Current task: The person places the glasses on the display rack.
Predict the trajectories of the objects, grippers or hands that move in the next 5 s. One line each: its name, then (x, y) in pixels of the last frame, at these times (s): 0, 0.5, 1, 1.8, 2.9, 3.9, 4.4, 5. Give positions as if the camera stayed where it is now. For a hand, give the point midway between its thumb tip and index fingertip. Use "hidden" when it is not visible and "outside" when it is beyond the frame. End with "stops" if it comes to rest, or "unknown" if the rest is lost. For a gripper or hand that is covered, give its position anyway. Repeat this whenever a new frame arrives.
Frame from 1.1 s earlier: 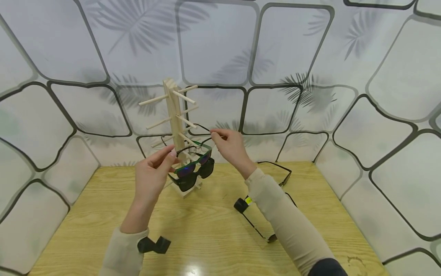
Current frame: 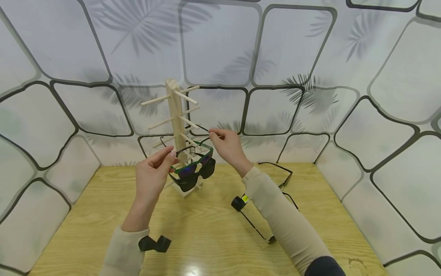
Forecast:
thin metal-frame sunglasses: (275, 238) (275, 238) (275, 238) (275, 238) (275, 238) (275, 238) (288, 229) (288, 230)
left hand: (174, 149) (174, 149) (174, 150) (174, 171) (245, 223) (266, 236) (270, 241) (271, 240)
right hand: (209, 131) (209, 131) (209, 131) (229, 141) (272, 179) (297, 204) (298, 211) (298, 213)

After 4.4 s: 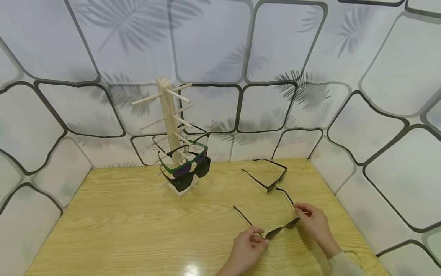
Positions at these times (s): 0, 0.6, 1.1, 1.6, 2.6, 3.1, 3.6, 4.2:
thin metal-frame sunglasses: (283, 228) (284, 228) (283, 228) (283, 223) (261, 206) (255, 197) (255, 187) (240, 170)
left hand: (267, 237) (267, 236) (265, 235) (264, 228) (253, 213) (246, 204) (237, 195) (217, 181)
right hand: (294, 206) (294, 209) (293, 209) (296, 204) (286, 187) (280, 174) (272, 160) (254, 144)

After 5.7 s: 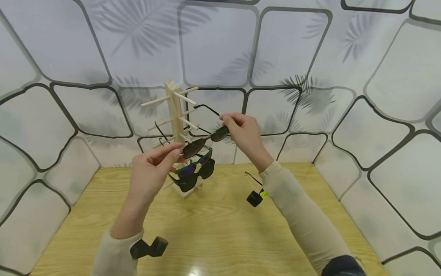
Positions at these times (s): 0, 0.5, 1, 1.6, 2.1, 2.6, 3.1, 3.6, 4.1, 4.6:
thin metal-frame sunglasses: (207, 139) (203, 134) (198, 129) (193, 128) stops
left hand: (181, 148) (178, 142) (174, 133) (170, 130) (170, 129) (167, 130) (167, 129) (166, 129) (159, 134) (179, 170)
right hand: (222, 117) (217, 114) (212, 111) (208, 110) (207, 111) (207, 111) (207, 112) (206, 111) (219, 111) (244, 127)

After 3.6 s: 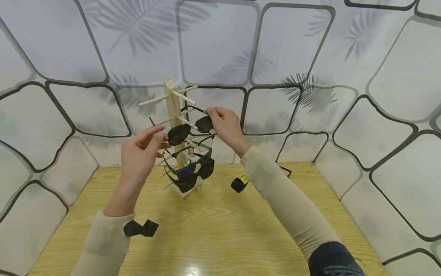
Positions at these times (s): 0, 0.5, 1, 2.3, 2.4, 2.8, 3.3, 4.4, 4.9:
black round sunglasses: (289, 173) (289, 173) (289, 173) (281, 184) (281, 184) (281, 184) (281, 183) (276, 188) (272, 190)
left hand: (164, 128) (158, 134) (178, 171) (251, 202) (252, 201) (260, 192) (265, 188) (263, 188) (258, 188)
right hand: (206, 110) (218, 111) (244, 127) (284, 168) (285, 168) (288, 166) (287, 167) (282, 173) (280, 175)

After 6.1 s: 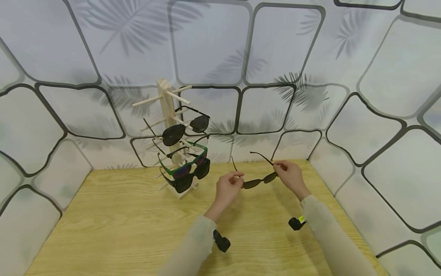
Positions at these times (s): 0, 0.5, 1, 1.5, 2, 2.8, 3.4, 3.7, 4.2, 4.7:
black round sunglasses: (262, 180) (255, 175) (252, 170) (253, 165) (254, 161) (253, 149) (247, 139) (244, 135) (231, 128) (217, 121)
left hand: (244, 176) (236, 167) (232, 161) (232, 156) (231, 150) (230, 139) (222, 129) (217, 125) (202, 120) (186, 115)
right hand: (273, 164) (269, 160) (267, 156) (269, 151) (270, 145) (271, 131) (265, 119) (261, 113) (248, 104) (233, 96)

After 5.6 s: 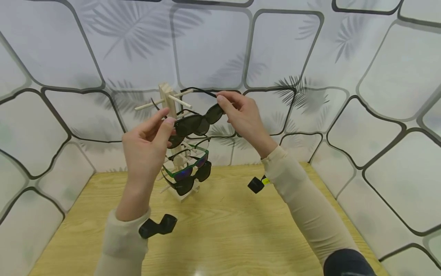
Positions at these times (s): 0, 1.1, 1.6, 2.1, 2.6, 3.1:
black round sunglasses: (203, 119) (191, 106) (187, 105) stops
left hand: (171, 113) (159, 103) (156, 103) stops
right hand: (217, 97) (206, 89) (203, 88) stops

